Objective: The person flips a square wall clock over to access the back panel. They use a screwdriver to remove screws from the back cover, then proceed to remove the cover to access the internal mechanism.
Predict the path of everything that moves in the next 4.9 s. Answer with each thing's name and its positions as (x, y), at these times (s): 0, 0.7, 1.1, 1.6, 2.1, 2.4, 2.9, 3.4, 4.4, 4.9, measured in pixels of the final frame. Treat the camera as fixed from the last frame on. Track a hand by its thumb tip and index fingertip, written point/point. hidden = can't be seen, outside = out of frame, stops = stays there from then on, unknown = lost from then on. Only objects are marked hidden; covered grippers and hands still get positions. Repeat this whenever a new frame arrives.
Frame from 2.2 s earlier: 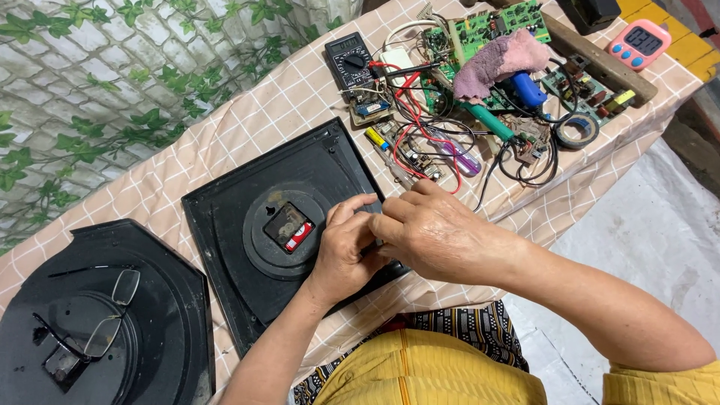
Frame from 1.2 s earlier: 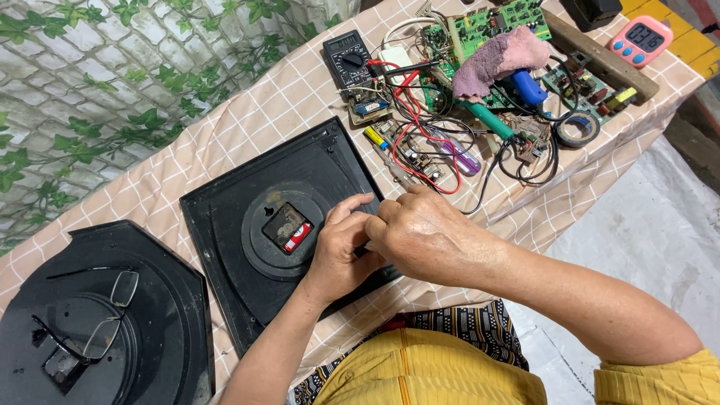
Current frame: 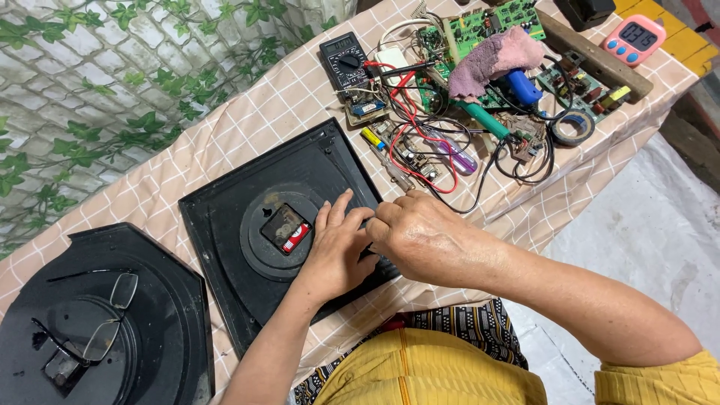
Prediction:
left hand: (375, 262)/(374, 245) (380, 255)/(378, 247) (378, 258)/(378, 234) (380, 265)/(378, 237) (377, 264)/(377, 243) (378, 265)/(380, 246) (386, 251)/(380, 243) (381, 255)/(382, 238) (372, 260)/(377, 243) (393, 252)/(384, 242)

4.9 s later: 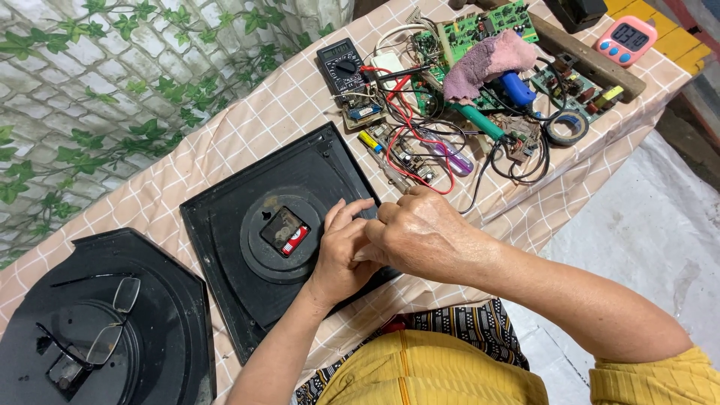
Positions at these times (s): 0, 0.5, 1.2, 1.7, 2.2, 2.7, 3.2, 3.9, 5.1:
right hand: (363, 248)/(385, 235) (380, 246)/(388, 247) (367, 243)/(389, 238) (369, 250)/(386, 235) (372, 247)/(387, 238) (365, 240)/(388, 238) (366, 252)/(385, 233) (366, 240)/(379, 238) (369, 245)/(380, 240)

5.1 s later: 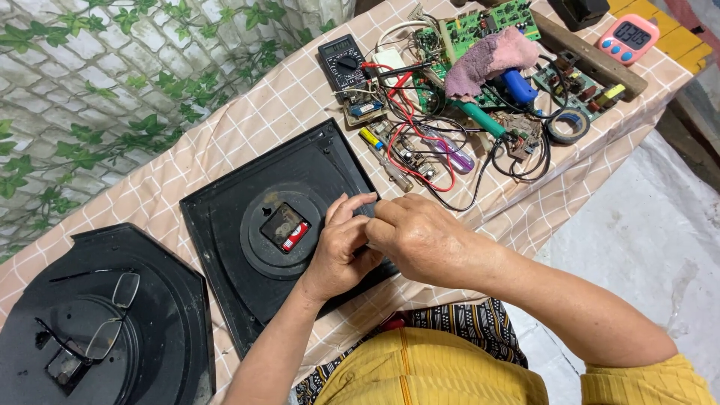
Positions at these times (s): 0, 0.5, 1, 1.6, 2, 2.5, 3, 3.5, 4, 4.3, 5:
red and yellow screwdriver: hidden hidden hidden (466, 197) (446, 205) (435, 197) stops
left hand: (387, 249)/(381, 245) (389, 250)/(386, 239) (386, 251)/(388, 234) (375, 244)/(379, 232) (383, 251)/(377, 242) (384, 246)/(377, 242) (382, 243)/(380, 243) (381, 245)/(377, 243) (382, 246)/(377, 241) (389, 260)/(381, 244) (168, 319)/(168, 308)
right hand: (369, 241)/(380, 237) (361, 238)/(377, 235) (365, 239)/(380, 230) (498, 185)/(499, 186) (473, 203)/(473, 202) (458, 200)/(461, 197) (457, 201)/(460, 197) (456, 200)/(459, 197) (456, 199)/(459, 196) (456, 201)/(457, 200) (458, 200)/(462, 202)

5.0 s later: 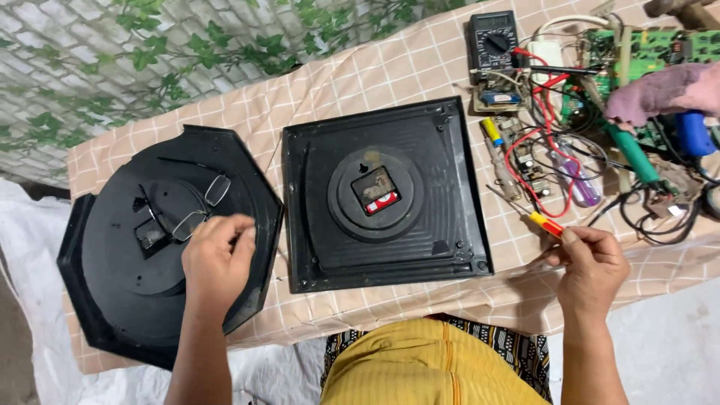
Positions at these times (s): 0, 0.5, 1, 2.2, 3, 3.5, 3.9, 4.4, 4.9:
red and yellow screwdriver: (539, 219) (541, 219) (537, 214) (527, 208) stops
left hand: (253, 230)/(255, 221) (276, 285)/(277, 279) (276, 272)/(277, 284) (425, 291)/(424, 298) (426, 295)/(435, 300) (311, 222)/(296, 193) (320, 196)/(298, 165) (318, 157)/(292, 141) (305, 140)/(288, 132)
right hand: (566, 232)/(570, 235) (568, 232)/(572, 236) (558, 233)/(564, 231) (452, 305)/(449, 294) (444, 302)/(445, 294) (494, 239)/(490, 245) (481, 226)/(482, 230) (474, 217)/(475, 223) (481, 210)/(480, 217)

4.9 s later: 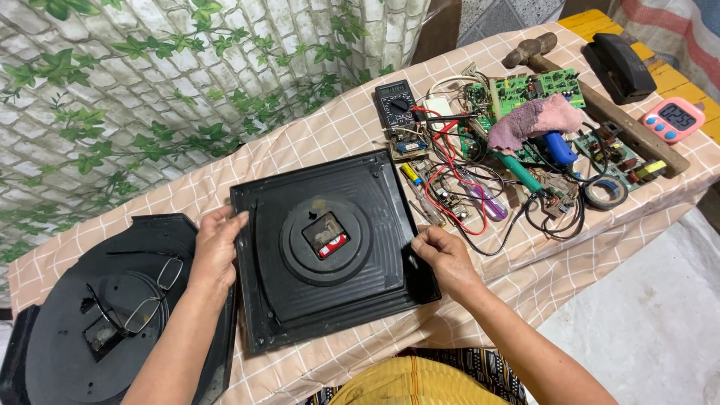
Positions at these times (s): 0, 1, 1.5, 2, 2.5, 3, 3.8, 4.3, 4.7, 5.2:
square black wall clock: (325, 236) (298, 267) (299, 255) (324, 227) (328, 221) stops
left hand: (247, 213)/(232, 208) (242, 182)/(241, 172) (302, 154)/(304, 148) (350, 148)/(348, 152) (358, 146)/(344, 152) (365, 152)/(358, 133) (416, 269)/(412, 264) (409, 259)/(408, 257) (401, 265)/(397, 264) (389, 271)/(389, 275)
right hand: (412, 242)/(414, 248) (409, 266)/(411, 272) (394, 322)/(397, 328) (398, 316)/(402, 320) (398, 304)/(404, 310) (399, 305)/(403, 310) (416, 263)/(417, 271) (415, 259)/(420, 259) (405, 264)/(409, 262) (395, 274)/(397, 274)

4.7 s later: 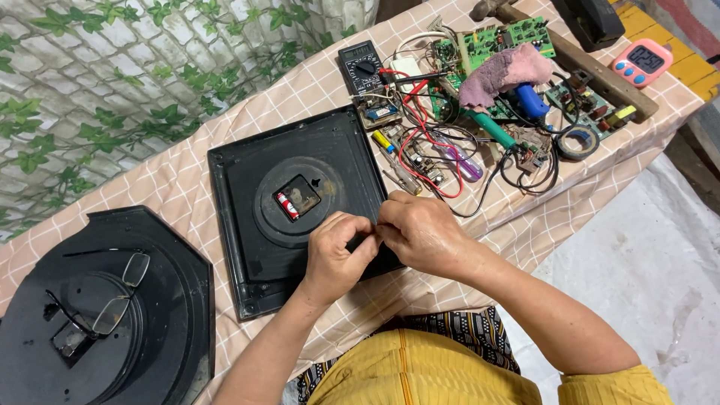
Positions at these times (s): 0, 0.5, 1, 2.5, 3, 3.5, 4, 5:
red and yellow screwdriver: (422, 199) (422, 199) (422, 199) (422, 199) (422, 199) (422, 199) (421, 199) (444, 173)
left hand: (378, 233)/(374, 233) (366, 240)/(366, 245) (382, 266)/(380, 263) (389, 290)/(373, 254) (387, 291)/(372, 254) (385, 286)/(370, 252) (395, 286)/(380, 247) (391, 290)/(380, 248)
right hand: (382, 232)/(387, 230) (373, 244)/(375, 244) (384, 267)/(383, 263) (389, 249)/(386, 248) (385, 248)/(386, 248) (392, 246)/(391, 252) (419, 213)/(429, 205) (452, 191)/(455, 188)

